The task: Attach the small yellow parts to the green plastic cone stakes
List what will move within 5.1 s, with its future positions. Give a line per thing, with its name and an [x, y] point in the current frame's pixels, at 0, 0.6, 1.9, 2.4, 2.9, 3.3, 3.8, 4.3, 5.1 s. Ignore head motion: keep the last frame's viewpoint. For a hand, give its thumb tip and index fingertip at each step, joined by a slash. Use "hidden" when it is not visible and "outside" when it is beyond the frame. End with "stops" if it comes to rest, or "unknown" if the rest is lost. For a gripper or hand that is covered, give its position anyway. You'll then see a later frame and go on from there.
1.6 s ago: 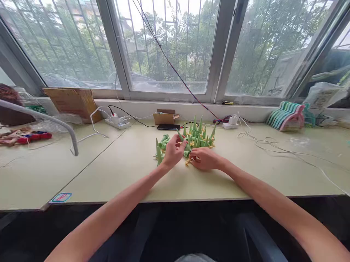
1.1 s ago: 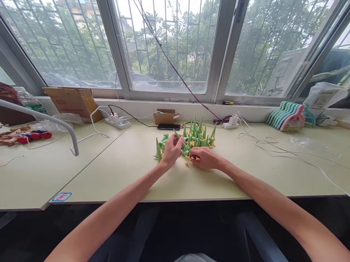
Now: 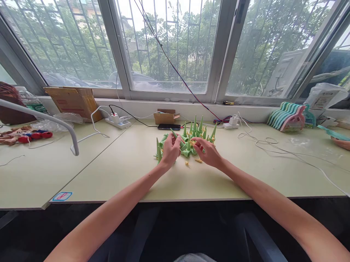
green plastic cone stake: [174, 135] [182, 138] [183, 139] [183, 139] [184, 139] [184, 139] [182, 139] [183, 138] [188, 143]
left hand: [181, 136]/[181, 138] [189, 141]/[188, 143] [190, 141]/[188, 144] [191, 143]/[188, 144] [189, 143]/[188, 145] [189, 143]/[187, 144] [189, 141]/[187, 143] [189, 141]/[188, 144] [191, 144]/[190, 147]
right hand: [194, 146]/[191, 141] [193, 149]/[190, 144] [194, 145]/[197, 147] [194, 146]/[198, 149] [193, 146]/[196, 151] [191, 148]/[194, 150] [191, 150]/[192, 150] [192, 150]/[196, 153] [193, 147]/[201, 155]

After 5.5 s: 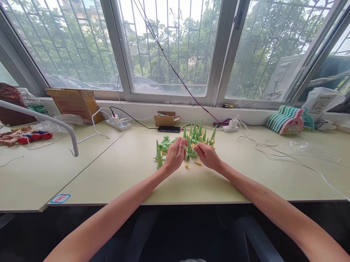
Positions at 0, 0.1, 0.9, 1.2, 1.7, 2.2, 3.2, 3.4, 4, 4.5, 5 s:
left hand: [184, 140]/[187, 147] [183, 139]/[186, 144] [192, 146]/[190, 147] [194, 149]/[190, 145] [195, 154]/[191, 144] [187, 142]/[188, 152] [190, 143]/[194, 160] [191, 144]/[192, 159] [195, 150]/[194, 146] [193, 152]/[195, 148] [191, 143]/[188, 161]
right hand: [195, 147]/[199, 154] [197, 145]/[199, 152] [198, 147]/[201, 153] [198, 146]/[203, 153] [199, 145]/[204, 154] [202, 145]/[204, 153] [199, 149]/[200, 154] [200, 148]/[200, 155] [200, 147]/[204, 154] stops

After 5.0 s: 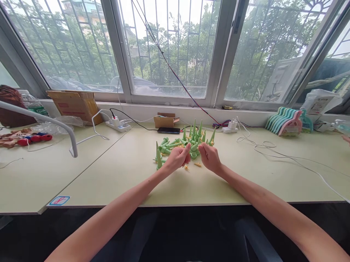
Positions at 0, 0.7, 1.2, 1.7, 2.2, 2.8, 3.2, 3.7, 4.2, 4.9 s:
green plastic cone stake: [194, 148] [197, 156] [194, 151] [193, 150] [195, 151] [193, 148] [194, 150] [195, 148] [195, 151] [198, 159]
left hand: [191, 144]/[188, 163] [196, 152]/[191, 160] [194, 155]/[196, 149] [190, 153]/[194, 147] [191, 145]/[190, 157] [195, 151]/[191, 161] [195, 155]/[196, 155] [195, 151]/[193, 149] [192, 146]/[189, 161] [197, 154]/[188, 159]

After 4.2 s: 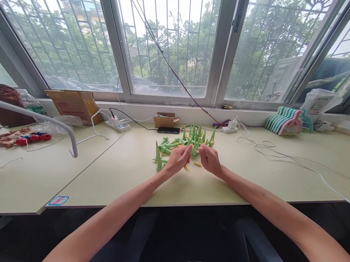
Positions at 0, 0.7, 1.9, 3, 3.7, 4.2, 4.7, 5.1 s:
green plastic cone stake: [195, 151] [198, 159] [193, 153] [194, 150] [193, 149] [194, 154] stops
left hand: [192, 146]/[189, 160] [197, 153]/[188, 159] [190, 144]/[194, 168] [195, 157]/[198, 155] [195, 150]/[189, 154] [194, 149]/[191, 161] [193, 158]/[196, 153] [193, 154]/[190, 149]

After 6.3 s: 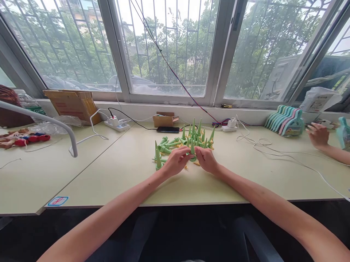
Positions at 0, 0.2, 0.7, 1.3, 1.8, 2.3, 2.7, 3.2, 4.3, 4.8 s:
left hand: [194, 155]/[190, 160] [194, 154]/[187, 161] [194, 152]/[189, 159] [192, 152]/[188, 160] [193, 151]/[186, 159] [193, 149]/[192, 156] [190, 148]/[193, 150] [190, 152]/[194, 147] [190, 155]/[186, 156] [188, 155]/[184, 157]
right hand: [195, 149]/[200, 158] [196, 149]/[200, 158] [194, 151]/[200, 158] [189, 155]/[197, 161] [188, 157]/[197, 160] [189, 157]/[198, 160] [190, 155]/[196, 159] [193, 153]/[195, 155] [195, 163]/[201, 162] [198, 163]/[199, 163]

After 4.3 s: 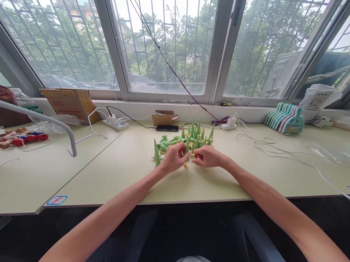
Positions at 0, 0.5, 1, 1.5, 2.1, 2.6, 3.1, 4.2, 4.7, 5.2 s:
green plastic cone stake: hidden [185, 150] [185, 150] [182, 148] [183, 148] [180, 144] [180, 143] stops
small yellow plastic part: [185, 165] [185, 165] [185, 165] [186, 164] [189, 155] [191, 146] [191, 145] [191, 145] [190, 150] [189, 151]
left hand: [189, 153]/[185, 155] [188, 154]/[183, 156] [188, 154]/[183, 154] [188, 145]/[183, 152] [188, 149]/[183, 153] [186, 147]/[183, 152] [187, 144]/[184, 149] stops
right hand: [195, 161]/[201, 161] [198, 161]/[198, 162] [191, 161]/[192, 161] [189, 166]/[187, 166] [192, 158]/[195, 160] [193, 148]/[190, 149] [193, 147]/[193, 148] [192, 147]/[195, 150] [190, 151]/[193, 151] [190, 152]/[192, 152]

